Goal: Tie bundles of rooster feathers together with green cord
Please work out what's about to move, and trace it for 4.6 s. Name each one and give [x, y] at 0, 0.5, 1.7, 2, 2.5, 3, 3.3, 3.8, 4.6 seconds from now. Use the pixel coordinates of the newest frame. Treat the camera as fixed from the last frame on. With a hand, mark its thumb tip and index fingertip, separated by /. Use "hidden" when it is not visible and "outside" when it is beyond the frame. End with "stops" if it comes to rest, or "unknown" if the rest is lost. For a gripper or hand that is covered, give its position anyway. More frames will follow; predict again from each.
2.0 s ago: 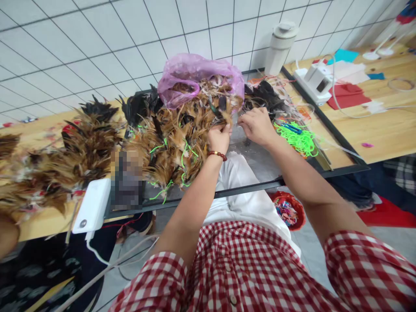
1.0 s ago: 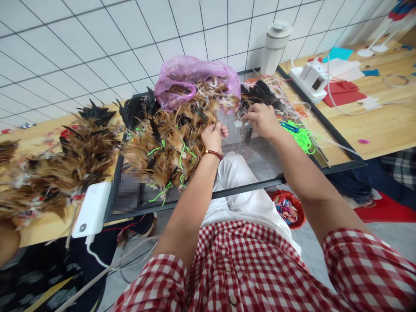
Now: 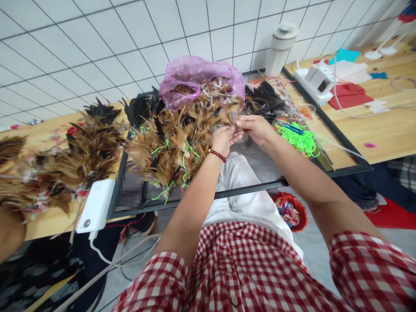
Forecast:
small bunch of brown rooster feathers: [229, 115] [228, 114] [223, 109] [223, 112] [224, 110] [222, 112] [222, 112] [221, 113] [229, 112]
left hand: [237, 124]/[235, 128] [238, 124]/[238, 129] [232, 118]/[232, 123] [228, 121]/[229, 122] [232, 121]/[232, 122] [230, 122]/[232, 124] [231, 119]/[230, 123] [232, 120]/[231, 126] [236, 122]/[235, 126]
right hand: [232, 124]/[237, 122] [234, 125]/[237, 119] [246, 115]/[247, 104] [250, 124]/[246, 123] [245, 107]/[252, 115] [239, 111]/[243, 119] [227, 138]/[235, 126] [236, 126]/[240, 128] [245, 114]/[246, 114]

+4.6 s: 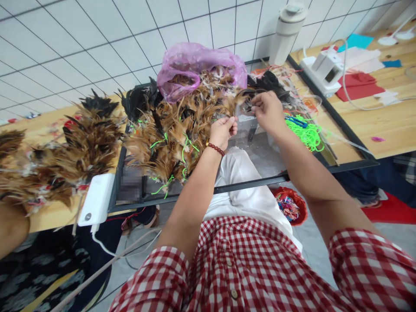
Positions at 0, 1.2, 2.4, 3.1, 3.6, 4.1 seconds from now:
small bunch of brown rooster feathers: [229, 105] [218, 103] [219, 104] [226, 106] [239, 107] [238, 103]
left hand: [237, 115]/[236, 120] [228, 110]/[229, 115] [228, 114]/[230, 115] [233, 114]/[234, 114] [249, 120]/[246, 126] [245, 116]/[244, 122]
right hand: [247, 107]/[248, 107] [254, 98]/[257, 100] [244, 100]/[246, 100] [235, 122]/[233, 119] [240, 116]/[247, 123] [234, 110]/[243, 117]

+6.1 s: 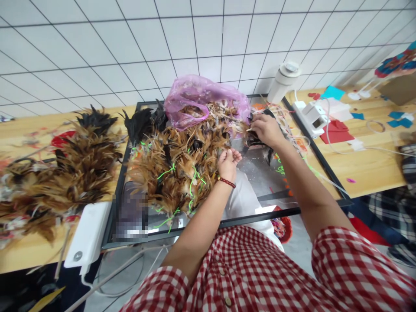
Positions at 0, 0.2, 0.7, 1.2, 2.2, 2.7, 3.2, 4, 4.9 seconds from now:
small bunch of brown rooster feathers: [224, 140] [225, 138] [238, 141] [235, 139] [236, 142] [227, 140] [228, 140] [234, 139] [240, 141]
left hand: [229, 149]/[232, 151] [229, 149]/[233, 151] [240, 152]/[243, 155] [242, 148]/[242, 153] [241, 151]/[242, 155] [236, 148]/[238, 151] [234, 150]/[237, 151] [237, 150]/[240, 153] [242, 152]/[245, 155]
right hand: [253, 127]/[249, 129] [269, 120]/[264, 120] [245, 149]/[242, 151] [257, 129]/[257, 128] [243, 145]/[240, 144] [256, 125]/[253, 122] [258, 116]/[263, 122] [242, 144]/[244, 145] [240, 145]/[248, 150]

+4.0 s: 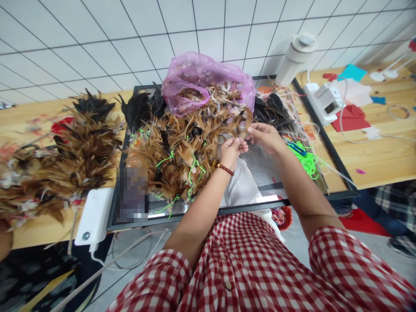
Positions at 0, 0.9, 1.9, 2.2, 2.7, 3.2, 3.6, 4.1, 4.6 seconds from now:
small bunch of brown rooster feathers: [235, 127] [242, 128] [243, 129] [244, 129] [228, 127] [237, 126] [242, 128] [251, 131] [238, 127]
left hand: [239, 138]/[242, 141] [244, 141]/[247, 143] [246, 138]/[246, 143] [247, 138]/[245, 145] [232, 133]/[235, 138] [239, 136]/[241, 142] [246, 140]/[247, 145] [253, 143]/[254, 147] [238, 136]/[241, 136]
right hand: [244, 131]/[247, 132] [242, 132]/[251, 138] [250, 125]/[253, 133] [249, 125]/[251, 133] [242, 139]/[242, 130] [239, 138]/[244, 140] [246, 138]/[248, 142] [247, 139]/[253, 144] [239, 146]/[242, 122]

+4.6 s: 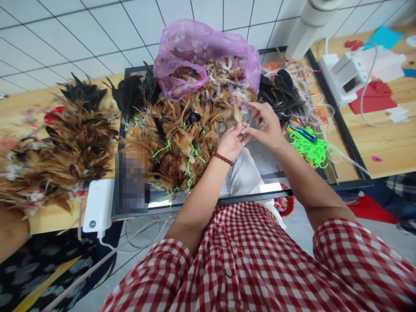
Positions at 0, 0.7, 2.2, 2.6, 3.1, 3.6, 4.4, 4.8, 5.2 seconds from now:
small bunch of brown rooster feathers: [239, 111] [217, 108] [228, 110] [231, 110] [232, 110] [225, 111] [215, 104] [212, 105] [220, 109]
left hand: [240, 121]/[243, 122] [226, 110]/[230, 115] [237, 117]/[238, 125] [240, 117]/[240, 125] [241, 117]/[239, 126] [235, 115]/[235, 124] [218, 106]/[223, 115] [217, 106]/[222, 114] [231, 113]/[231, 122]
right hand: [241, 133]/[244, 105] [239, 122]/[239, 122] [252, 110]/[251, 114] [241, 125]/[244, 123] [247, 119]/[247, 121] [244, 128]/[241, 129] [236, 124]/[237, 124] [239, 130]/[239, 125] [242, 124]/[238, 125]

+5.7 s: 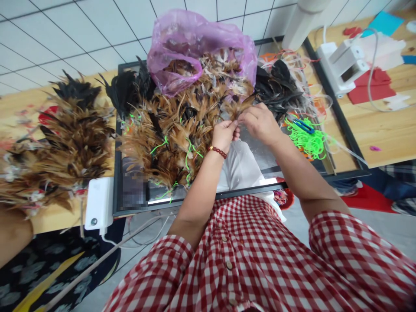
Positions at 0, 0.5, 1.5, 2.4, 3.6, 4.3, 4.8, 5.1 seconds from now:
small bunch of brown rooster feathers: [235, 108] [245, 111] [236, 119] [237, 127] [241, 138] stops
left hand: [241, 116]/[238, 126] [252, 123]/[246, 130] [238, 126]/[239, 133] [223, 108]/[229, 107] [252, 116]/[249, 125] [251, 117]/[247, 126] stops
right hand: [241, 117]/[236, 120] [245, 127]/[244, 128] [237, 126]/[227, 123] [261, 97]/[261, 109] [250, 120]/[239, 110] [250, 125]/[238, 108] stops

